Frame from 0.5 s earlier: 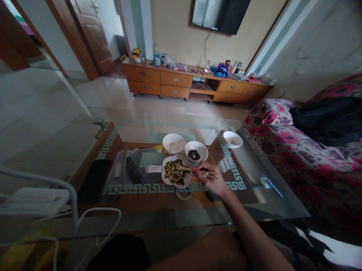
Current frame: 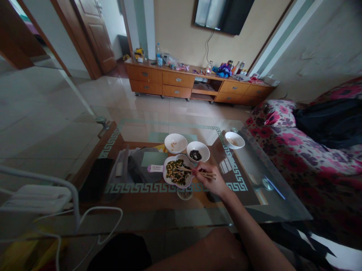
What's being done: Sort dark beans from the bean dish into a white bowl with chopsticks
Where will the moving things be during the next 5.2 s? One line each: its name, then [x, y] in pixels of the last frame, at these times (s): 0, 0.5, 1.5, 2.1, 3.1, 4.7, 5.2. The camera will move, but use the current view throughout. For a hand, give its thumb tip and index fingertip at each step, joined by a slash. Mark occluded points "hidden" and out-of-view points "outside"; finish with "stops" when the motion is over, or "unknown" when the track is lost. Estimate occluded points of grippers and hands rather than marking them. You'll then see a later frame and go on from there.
pair of wooden chopsticks: [197, 172] [218, 160] [195, 168] [195, 169] [197, 169] [210, 167] [203, 170]
left hand: outside/[235, 268] outside/[230, 269] outside/[231, 269] outside/[234, 268] outside/[230, 270] outside/[223, 270] outside/[218, 269]
right hand: [193, 170]/[197, 177] [213, 155]/[213, 163] [191, 167]/[195, 173] [191, 167]/[195, 175] [192, 166]/[197, 173] [205, 163]/[207, 170] [196, 168]/[203, 176]

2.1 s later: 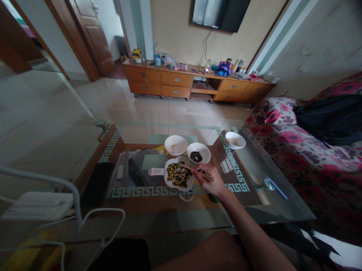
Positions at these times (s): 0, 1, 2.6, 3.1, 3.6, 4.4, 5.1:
pair of wooden chopsticks: [196, 172] [198, 171] [211, 169] [204, 173] stops
left hand: outside/[238, 269] outside outside outside/[222, 270] unknown
right hand: [192, 170]/[196, 177] [193, 169]/[198, 175] [206, 165]/[208, 172] [198, 171]/[204, 178] stops

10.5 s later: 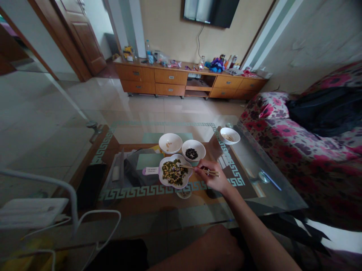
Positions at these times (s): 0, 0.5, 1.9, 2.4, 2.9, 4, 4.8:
pair of wooden chopsticks: [199, 169] [199, 170] [209, 155] outside outside [214, 158] [214, 153]
left hand: outside/[224, 267] outside/[224, 268] [196, 229]/[199, 231] [195, 245]/[198, 225] [181, 232]/[181, 224] [174, 166]/[177, 168] [175, 166]/[175, 169]
right hand: [194, 168]/[200, 175] [194, 169]/[200, 175] [212, 151]/[207, 145] [249, 255]/[227, 195] [278, 266]/[230, 211] [216, 149]/[210, 154] [218, 147]/[212, 149]

